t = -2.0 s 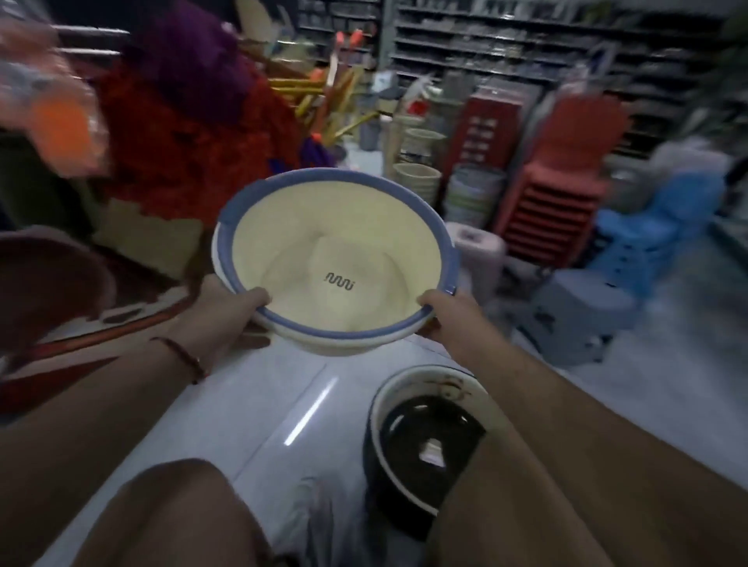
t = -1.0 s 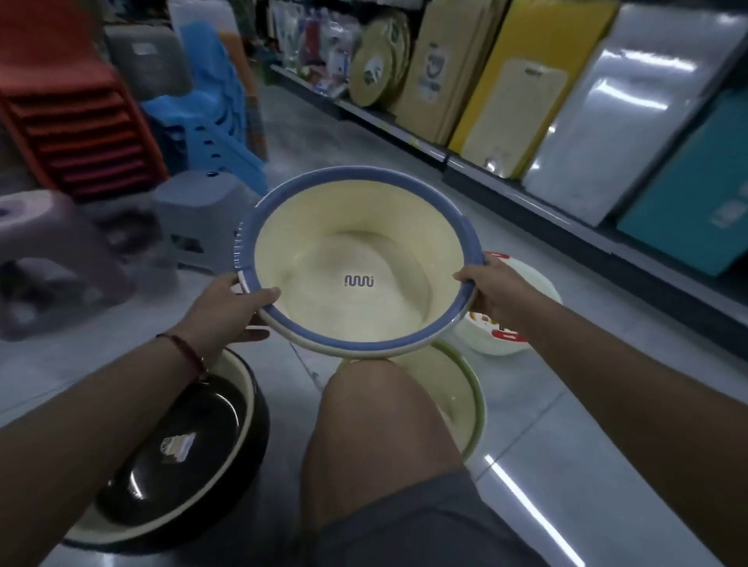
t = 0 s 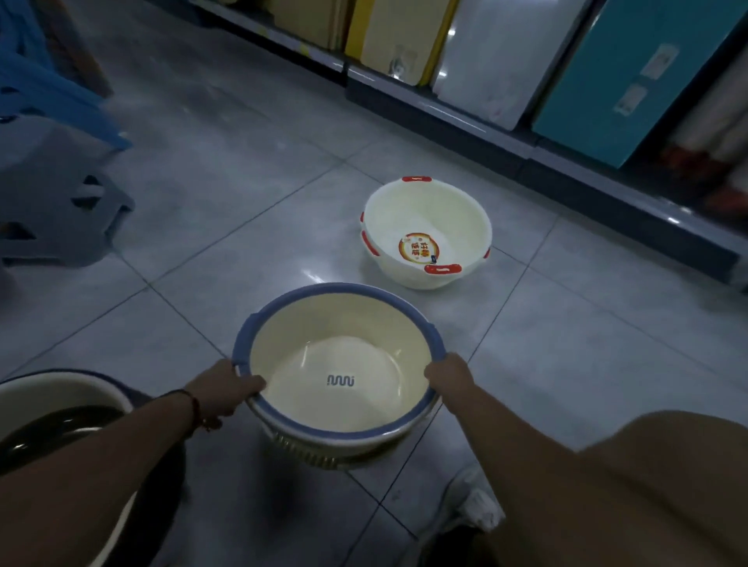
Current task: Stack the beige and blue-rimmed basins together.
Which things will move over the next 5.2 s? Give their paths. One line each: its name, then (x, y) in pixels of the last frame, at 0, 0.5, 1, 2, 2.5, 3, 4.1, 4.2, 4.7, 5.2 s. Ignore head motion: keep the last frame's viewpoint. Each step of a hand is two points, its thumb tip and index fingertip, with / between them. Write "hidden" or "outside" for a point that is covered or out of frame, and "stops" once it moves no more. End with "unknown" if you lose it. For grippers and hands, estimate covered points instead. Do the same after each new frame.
large beige basin with blue rim: (339, 366) (483, 371) (569, 402) outside outside outside outside outside outside hidden
right hand: (432, 373)/(433, 372) (503, 414)/(520, 411) (743, 492)/outside outside unknown

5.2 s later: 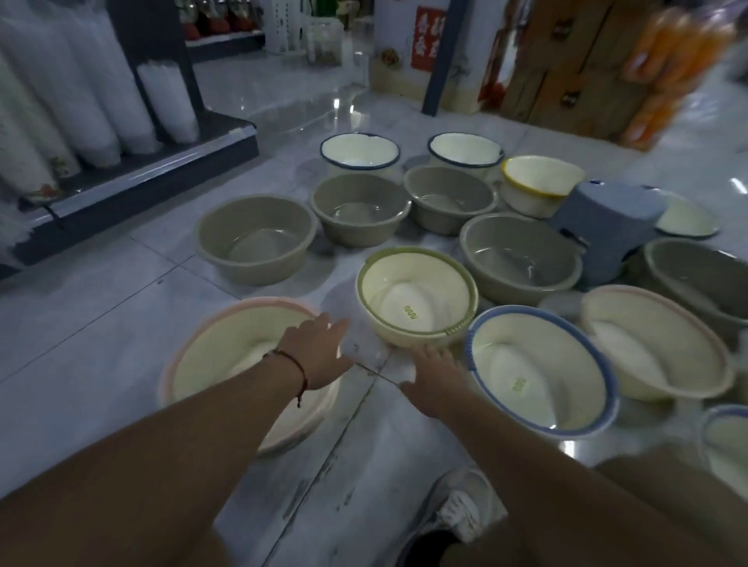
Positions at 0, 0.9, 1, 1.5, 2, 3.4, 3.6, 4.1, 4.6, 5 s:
beige basin with blue rim: (541, 372) (541, 372) (541, 372) (534, 381) (528, 417) (290, 337) (246, 351) (257, 364) (249, 365) (249, 365)
left hand: (354, 350)/(348, 312) (444, 375)/(450, 335) (450, 379)/(452, 342) (484, 396)/(485, 366) (471, 399)/(469, 367) (193, 372)/(184, 375) (157, 394)/(150, 399) (183, 415)/(165, 402) (235, 385)/(231, 352) (338, 356)/(338, 324)
right hand: (400, 377)/(414, 341) (516, 433)/(529, 412) (512, 429)/(523, 403) (505, 434)/(517, 423) (538, 456)/(551, 457) (335, 379)/(338, 378) (300, 379)/(301, 374) (309, 391)/(323, 377) (330, 405)/(350, 379) (430, 401)/(444, 377)

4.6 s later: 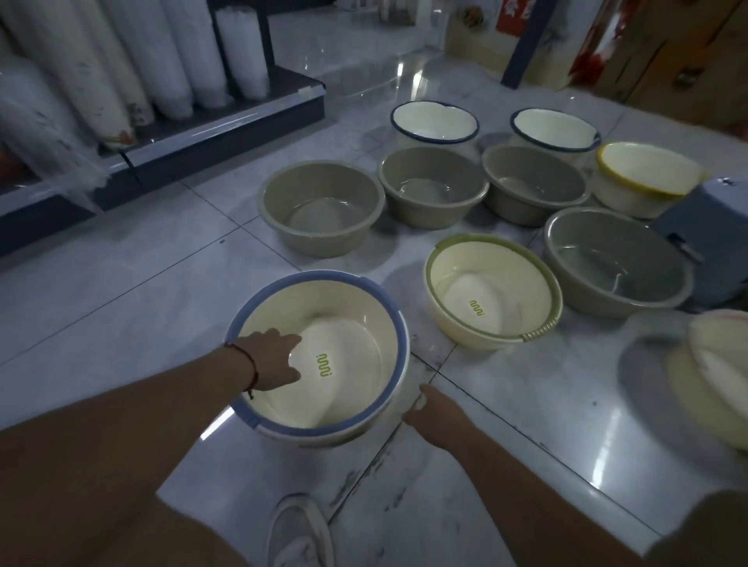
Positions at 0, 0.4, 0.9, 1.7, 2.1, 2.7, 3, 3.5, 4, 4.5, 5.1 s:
beige basin with green rim: (492, 291) (492, 291) (492, 291) (491, 362) (505, 355) (489, 321) (435, 285) (316, 325) (314, 348) (323, 349) (486, 380)
left hand: (302, 371)/(298, 332) (419, 358)/(419, 320) (473, 359)/(474, 333) (461, 353)/(455, 329) (457, 347)/(450, 323) (344, 301)/(335, 301) (273, 292)/(284, 307) (226, 330)/(218, 339) (234, 365)/(218, 368) (252, 371)/(233, 349) (424, 368)/(417, 339)
right hand: (400, 409)/(421, 381) (519, 426)/(533, 397) (508, 376)/(517, 347) (522, 388)/(549, 363) (552, 400)/(557, 404) (565, 369)/(580, 374) (508, 326)/(521, 328) (387, 341)/(399, 338) (390, 378)/(403, 357) (399, 373)/(412, 340) (563, 446)/(584, 414)

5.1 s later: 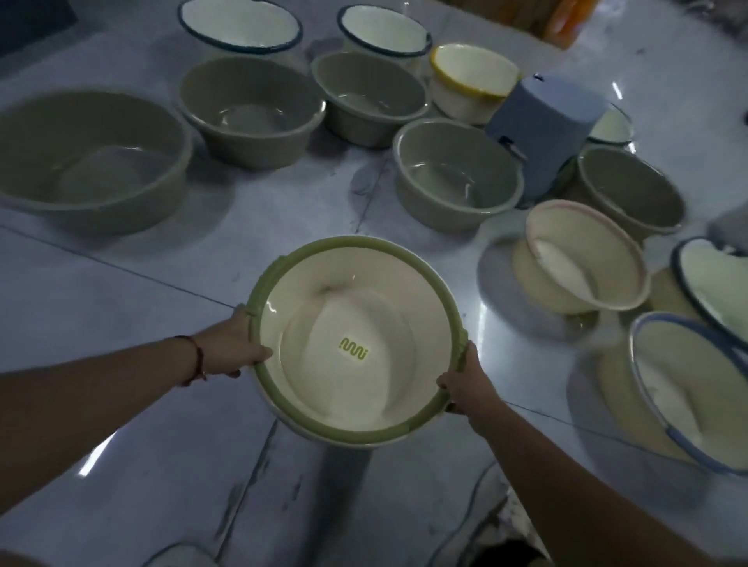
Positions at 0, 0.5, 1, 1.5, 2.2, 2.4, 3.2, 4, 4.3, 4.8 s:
beige basin with green rim: (356, 339) (428, 310) (428, 310) (428, 310) (428, 310) (428, 310) (428, 310) (428, 310) hidden hidden
beige basin with blue rim: (684, 392) (684, 392) (684, 392) (684, 392) outside (736, 463) outside (493, 322) (427, 311) (412, 327)
left hand: (278, 353)/(267, 316) (393, 306)/(399, 256) outside/(745, 381) (660, 411)/(653, 369) (605, 386)/(606, 355) (615, 389)/(614, 356) (644, 382)/(631, 350) (397, 292)/(375, 296) (340, 301)/(318, 298) (363, 333)/(351, 285)
right hand: (441, 382)/(455, 341) (531, 368)/(552, 345) outside (697, 475)/(714, 449) (646, 446)/(646, 449) (679, 518)/(737, 532) outside (621, 376)/(627, 350) (540, 357)/(541, 331) (492, 362)/(511, 332)

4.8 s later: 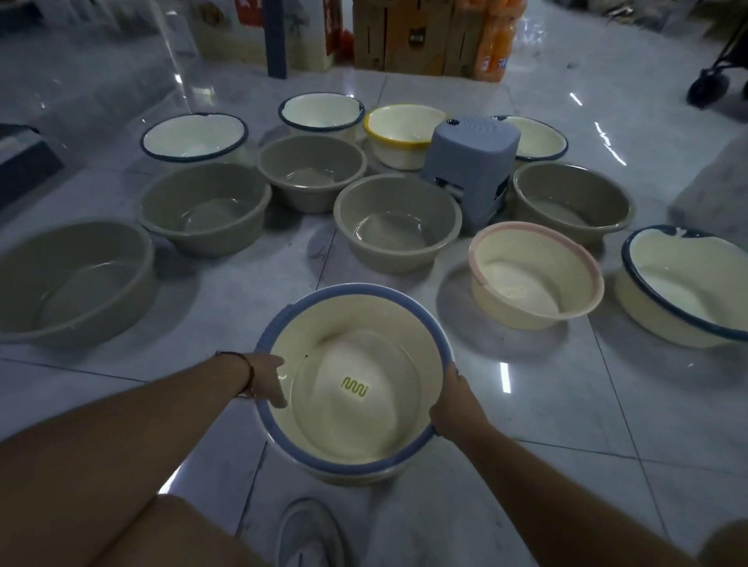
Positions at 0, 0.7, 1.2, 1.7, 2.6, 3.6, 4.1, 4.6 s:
small beige basin with pink rim: (535, 274) (535, 274) (535, 274) (523, 322) (486, 277) (359, 360) (353, 373) (338, 367)
left hand: (286, 400)/(279, 354) (445, 345)/(452, 307) (484, 337)/(479, 311) (470, 333)/(462, 317) (383, 290)/(361, 300) (292, 402)/(248, 356) (293, 430)/(288, 379) (471, 364)/(461, 313)
right hand: (426, 402)/(445, 367) (517, 356)/(538, 330) (511, 327)/(526, 300) (549, 361)/(582, 343) (582, 347)/(587, 348) (437, 402)/(451, 396) (425, 415)/(455, 362) (505, 387)/(527, 348)

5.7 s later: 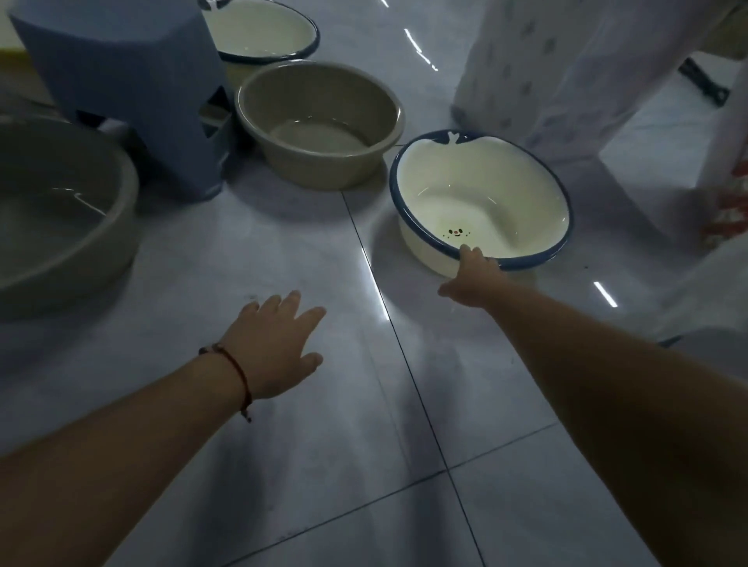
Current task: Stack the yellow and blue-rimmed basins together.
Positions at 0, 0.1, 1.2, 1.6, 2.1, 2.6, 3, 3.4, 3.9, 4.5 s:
cream smiley-face basin with navy rim: (480, 203) (480, 203) (470, 223) hidden hidden hidden hidden hidden hidden hidden
left hand: (324, 350)/(323, 298) (320, 348)/(319, 296) (133, 332)/(124, 290) (179, 326)/(167, 292) unknown
right hand: (441, 290)/(460, 255) (439, 290)/(458, 255) (444, 260)/(467, 281) unknown

